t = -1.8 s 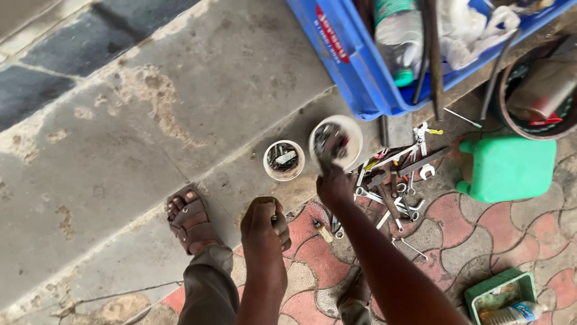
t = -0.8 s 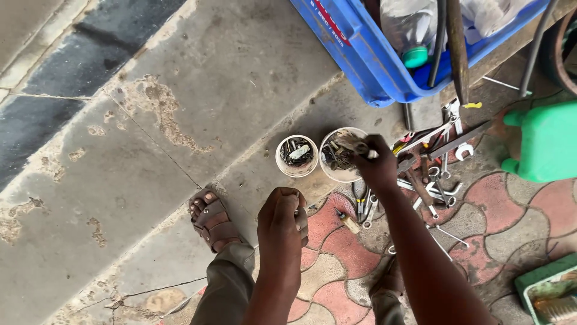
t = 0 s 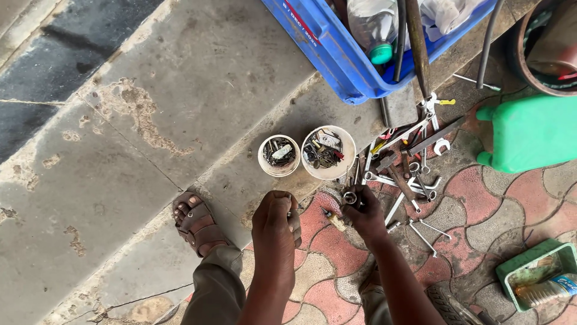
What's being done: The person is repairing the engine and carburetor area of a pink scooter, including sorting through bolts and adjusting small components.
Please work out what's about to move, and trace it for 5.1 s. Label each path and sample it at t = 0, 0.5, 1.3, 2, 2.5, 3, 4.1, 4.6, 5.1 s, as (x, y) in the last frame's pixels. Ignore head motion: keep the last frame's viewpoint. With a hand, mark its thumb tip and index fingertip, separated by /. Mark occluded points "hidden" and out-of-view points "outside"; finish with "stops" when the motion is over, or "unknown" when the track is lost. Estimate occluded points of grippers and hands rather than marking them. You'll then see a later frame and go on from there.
large white cup of hardware: (328, 152) (328, 152) (328, 152) (328, 152) (325, 142) (328, 142) (325, 139) (309, 127) (309, 127)
small white cup of bolts: (279, 155) (279, 155) (279, 155) (279, 155) (279, 155) (279, 155) (279, 155) (279, 155) (285, 143)
ring-shaped metal part: (350, 198) (353, 184) (334, 140) (325, 131) hidden hidden hidden hidden hidden
left hand: (284, 202)/(294, 208) (287, 199)/(296, 207) (292, 197)/(299, 204) (289, 198)/(297, 204) (287, 201)/(295, 205) (289, 198)/(299, 204) (290, 199)/(298, 206) (288, 203)/(297, 209) (273, 209)/(283, 213)
right hand: (343, 208)/(347, 194) (346, 195)/(350, 182) (351, 135)/(343, 136) (328, 167)/(350, 114) (342, 133)/(345, 122) (337, 171)/(312, 154) (337, 174)/(316, 154) (283, 171)/(276, 142) (293, 151)/(287, 145)

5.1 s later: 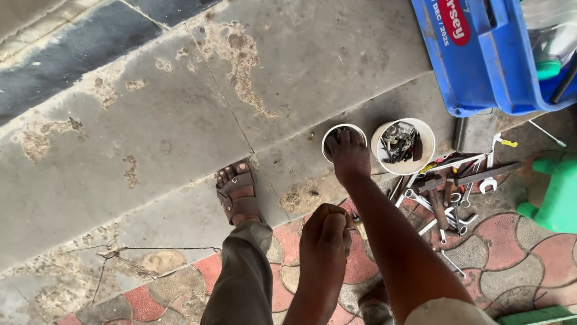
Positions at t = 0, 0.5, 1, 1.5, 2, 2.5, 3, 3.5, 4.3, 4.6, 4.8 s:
small white cup of bolts: (343, 144) (334, 140) (333, 142) (334, 146) (328, 155) (327, 154) (334, 163) (336, 158) (326, 161) stops
left hand: (338, 219)/(350, 226) (337, 217)/(346, 224) (339, 217)/(349, 226) (335, 214)/(344, 222) (336, 213)/(347, 221) (339, 210)/(350, 216) (339, 210)/(350, 218) (348, 208)/(357, 215) (364, 225)/(371, 236) (362, 224)/(368, 235) (359, 223)/(366, 236)
right hand: (339, 151)/(334, 144) (329, 168)/(326, 153) (317, 172)/(325, 145) (314, 155)/(328, 134) (325, 187)/(317, 168) (319, 180)/(326, 162) (307, 159)/(347, 159) (323, 172)/(334, 150) (329, 179)/(330, 159) (320, 187)/(312, 156) (324, 174)/(317, 161)

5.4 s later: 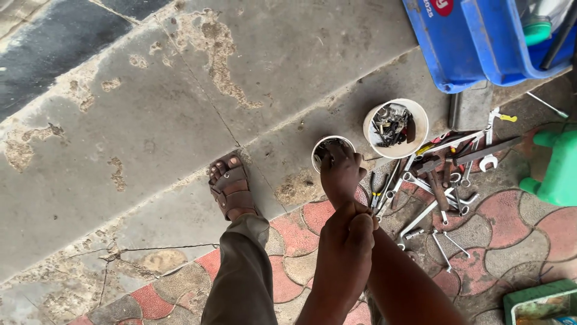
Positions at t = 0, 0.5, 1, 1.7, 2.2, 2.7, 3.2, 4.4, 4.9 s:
small white cup of bolts: (333, 155) (347, 163) (307, 188) stops
left hand: (364, 220)/(373, 229) (349, 224)/(357, 236) (346, 221)/(352, 228) unknown
right hand: (322, 161)/(325, 148) (343, 152)/(341, 158) (390, 201)/(386, 196) unknown

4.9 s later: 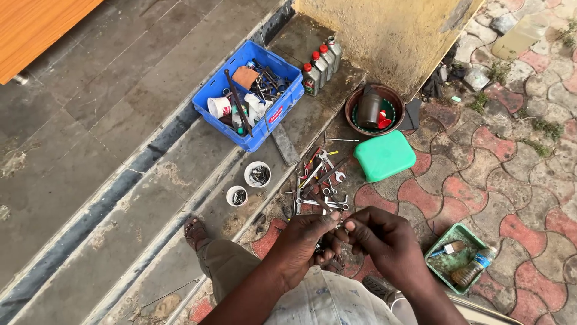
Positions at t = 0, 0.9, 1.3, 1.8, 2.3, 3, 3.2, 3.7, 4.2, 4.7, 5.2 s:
handful of small bolts: (319, 247) (319, 247) hidden hidden hidden (311, 227) (321, 225) (323, 227) stops
left hand: (334, 215)/(339, 238) (332, 213)/(337, 238) (332, 212)/(336, 237) (324, 207)/(328, 225) (327, 214)/(332, 226) (332, 228)/(335, 223) (333, 229)/(335, 222) (334, 232)/(337, 221) (336, 234)/(338, 224) (340, 236)/(342, 224) (342, 237)/(345, 221)
right hand: (353, 228)/(348, 223) (353, 224)/(348, 213) (351, 222)/(345, 209) (348, 227)/(343, 220) (345, 216)/(346, 221) (345, 219)/(344, 230) (352, 214)/(343, 230) (352, 218)/(346, 234) (357, 218)/(345, 239) (353, 226)/(349, 242) (350, 226)/(342, 228)

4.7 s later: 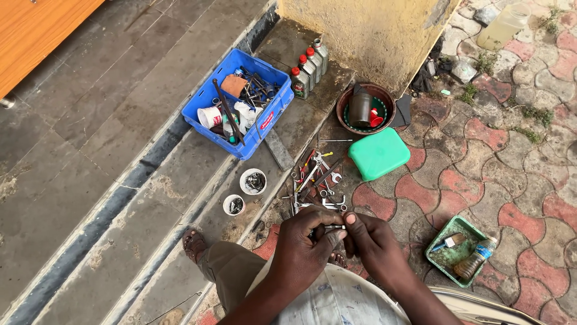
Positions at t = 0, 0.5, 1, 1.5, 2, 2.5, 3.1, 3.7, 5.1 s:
short silver bolt: (343, 227) (343, 226) (349, 216) (334, 216) (330, 215) stops
handful of small bolts: (325, 228) (326, 227) (316, 225) (314, 220) (320, 211) stops
left hand: (340, 233)/(341, 222) (343, 234)/(345, 218) (306, 218)/(325, 198) (314, 217)/(318, 197) (314, 223)/(314, 199) stops
right hand: (353, 223)/(350, 239) (350, 223)/(343, 226) (355, 222)/(355, 213) (340, 226)/(342, 216) (333, 235)/(335, 226) stops

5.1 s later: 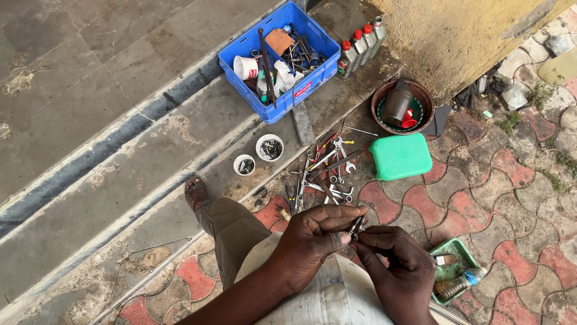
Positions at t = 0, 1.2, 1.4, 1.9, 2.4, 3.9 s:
short silver bolt: (358, 228) hidden hidden hidden hidden outside
left hand: (346, 240)/(355, 211) (299, 224)/(322, 228) (288, 225)/(304, 228) (242, 176)/(245, 175) (263, 163)/(264, 169) outside
right hand: (357, 249)/(361, 241) (317, 262)/(311, 249) (300, 256)/(293, 243) unknown

